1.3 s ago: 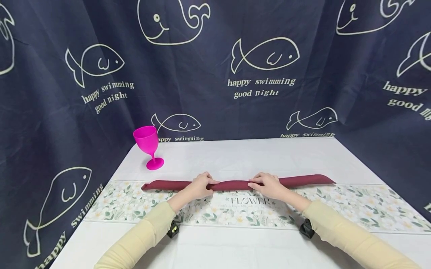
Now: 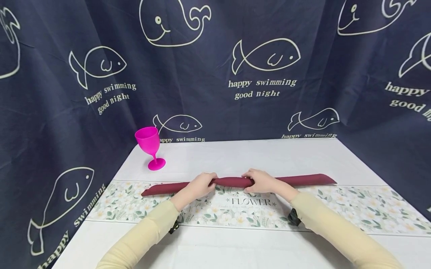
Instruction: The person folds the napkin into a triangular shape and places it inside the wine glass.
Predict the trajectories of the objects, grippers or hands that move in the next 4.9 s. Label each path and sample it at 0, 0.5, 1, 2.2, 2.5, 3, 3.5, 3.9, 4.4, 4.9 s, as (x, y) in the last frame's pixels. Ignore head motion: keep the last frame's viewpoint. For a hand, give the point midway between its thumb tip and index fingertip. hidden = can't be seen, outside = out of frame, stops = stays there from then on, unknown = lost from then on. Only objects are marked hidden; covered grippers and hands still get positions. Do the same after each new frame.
dark red cloth napkin: (236, 182) (235, 176) (236, 172) (237, 141) (240, 138) (241, 139) (250, 133) (249, 139) (247, 143) (245, 145)
left hand: (220, 183) (220, 171) (220, 164) (221, 156) (222, 152) (224, 149) (232, 143) (235, 148) (240, 145) (243, 146)
right hand: (247, 185) (244, 186) (245, 184) (246, 143) (249, 139) (252, 141) (253, 130) (253, 120) (251, 118) (250, 115)

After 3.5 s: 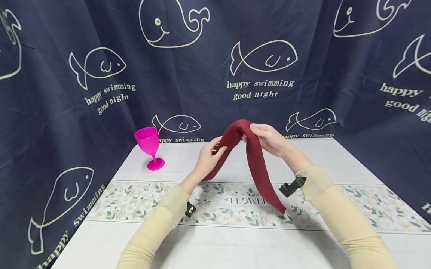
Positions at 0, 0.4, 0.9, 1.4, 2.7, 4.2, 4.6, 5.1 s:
dark red cloth napkin: (248, 132) (248, 138) (245, 142) (244, 144) (240, 137) stops
left hand: (230, 142) (234, 147) (238, 144) (241, 146) (246, 136) (248, 147) (239, 139) (241, 141)
right hand: (252, 130) (251, 120) (249, 118) (248, 114) (244, 108) (248, 108) (247, 105) (243, 105)

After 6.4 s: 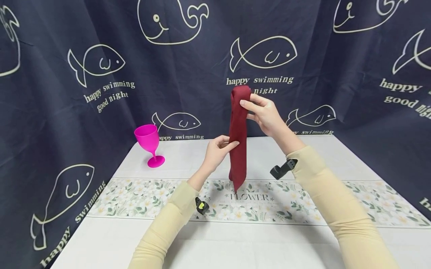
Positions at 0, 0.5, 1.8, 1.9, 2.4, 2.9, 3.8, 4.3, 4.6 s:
dark red cloth napkin: (239, 135) (240, 137) (240, 138) (239, 138) (240, 140) (240, 139) (248, 136) (253, 135) (258, 131)
left hand: (240, 142) (243, 145) (243, 145) (243, 144) (243, 144) (243, 144) (211, 142) (185, 144) (170, 144)
right hand: (244, 99) (245, 101) (244, 120) (243, 122) (241, 132) (241, 132) (250, 128) (255, 126) (260, 122)

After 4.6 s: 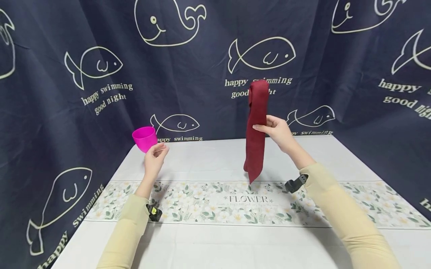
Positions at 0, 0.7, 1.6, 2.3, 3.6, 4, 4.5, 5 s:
dark red cloth napkin: (257, 132) (262, 132) (269, 133) (270, 133) (275, 134) stops
pink plastic wine glass: (147, 144) (148, 145) (147, 145) (151, 147) (181, 149) (193, 150) (204, 152) (214, 150)
left hand: (169, 146) (146, 145) (146, 141) (151, 142) (184, 145) (195, 146) (207, 147) (217, 146)
right hand: (259, 123) (265, 123) (271, 125) (273, 125) (278, 125) stops

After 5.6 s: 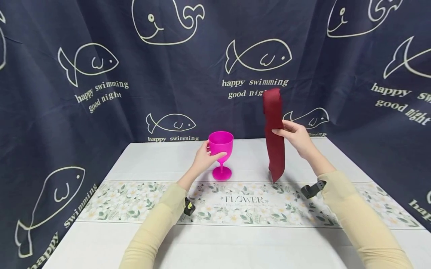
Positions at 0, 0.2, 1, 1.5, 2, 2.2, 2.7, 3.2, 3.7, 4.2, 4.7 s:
dark red cloth napkin: (275, 135) (276, 134) (273, 126) (262, 123) (253, 123) (251, 123) (247, 124) (244, 122) (240, 124) (238, 133) (242, 134)
right hand: (278, 126) (279, 125) (274, 117) (264, 117) (256, 119) (254, 120) (251, 120) (249, 119) (244, 122) (240, 130) (242, 132)

